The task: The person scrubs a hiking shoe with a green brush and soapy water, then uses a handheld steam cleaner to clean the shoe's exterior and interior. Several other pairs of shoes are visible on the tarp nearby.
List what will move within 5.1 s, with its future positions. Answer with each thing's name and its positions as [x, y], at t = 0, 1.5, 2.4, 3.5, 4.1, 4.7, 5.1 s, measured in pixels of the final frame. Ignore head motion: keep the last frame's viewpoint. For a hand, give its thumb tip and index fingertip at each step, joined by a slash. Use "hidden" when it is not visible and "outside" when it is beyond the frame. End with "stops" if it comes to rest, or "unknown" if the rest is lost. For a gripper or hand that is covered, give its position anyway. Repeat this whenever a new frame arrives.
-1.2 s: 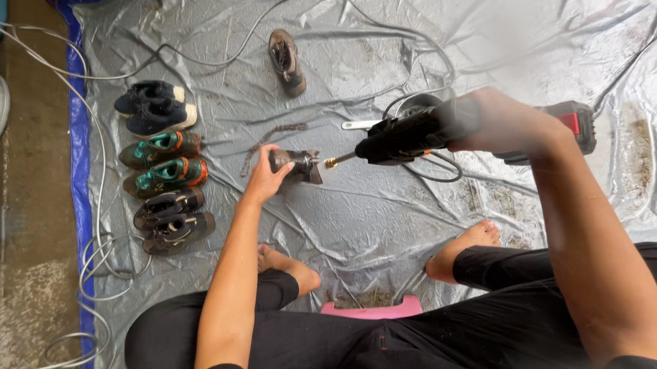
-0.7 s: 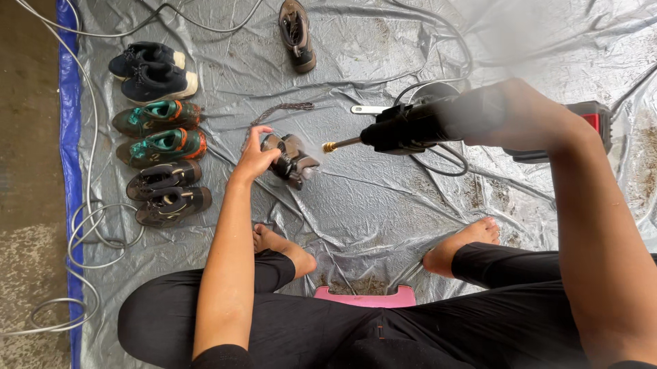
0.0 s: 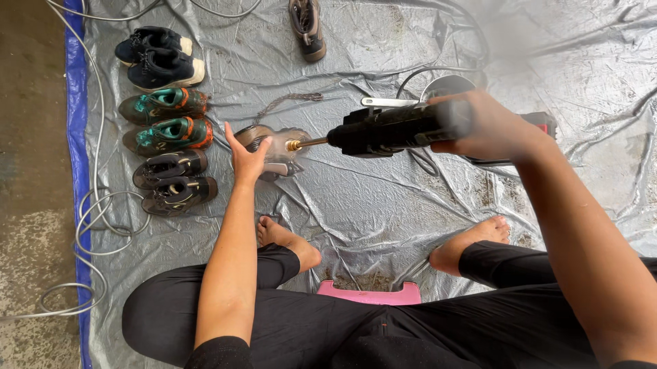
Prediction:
brown hiking shoe: [273, 152] [295, 144] [294, 147] [313, 132] [308, 126] [303, 134] [288, 134]
black handheld cleaner gun with brass nozzle: [426, 127] [447, 122] [448, 126] [397, 162] [385, 145] [378, 140] [370, 137]
left hand: [272, 144]/[226, 127] [276, 133]/[270, 156] [271, 141]/[288, 155] [316, 118]/[280, 134] [303, 111]/[281, 127] [298, 118]/[272, 136] [280, 121]/[262, 140]
right hand: [427, 156]/[417, 119] [439, 154]/[437, 115] [452, 153]/[446, 139] [392, 187]/[393, 161] [378, 168]/[382, 147] [370, 162]/[372, 141] [362, 160]/[364, 141]

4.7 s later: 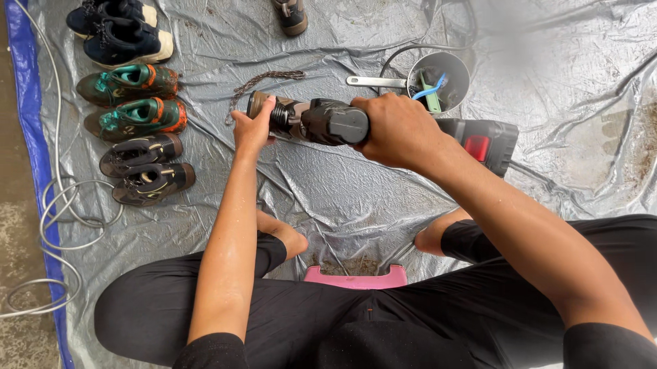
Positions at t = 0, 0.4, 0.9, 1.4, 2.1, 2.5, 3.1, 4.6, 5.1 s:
brown hiking shoe: [282, 117] [267, 117] [261, 132] [264, 138] [268, 135] [266, 132] [268, 130] [266, 129] [276, 122]
black handheld cleaner gun with brass nozzle: [364, 125] [356, 122] [355, 124] [362, 125] [371, 136] [377, 134] [376, 136] [376, 131] [394, 127]
left hand: [276, 100]/[249, 119] [257, 103]/[238, 124] [238, 128]/[251, 147] [238, 135]/[249, 153] [248, 121]/[232, 144] [250, 116]/[231, 141] [257, 110]/[246, 133] [253, 112]/[246, 138] [269, 107]/[243, 121]
right hand: [357, 149]/[358, 125] [348, 147]/[350, 126] [349, 151]/[346, 129] [354, 154]/[352, 130] [363, 165]/[358, 137] [369, 163]/[363, 136] [369, 164]/[360, 135] [373, 160]/[362, 125] [384, 157]/[384, 129]

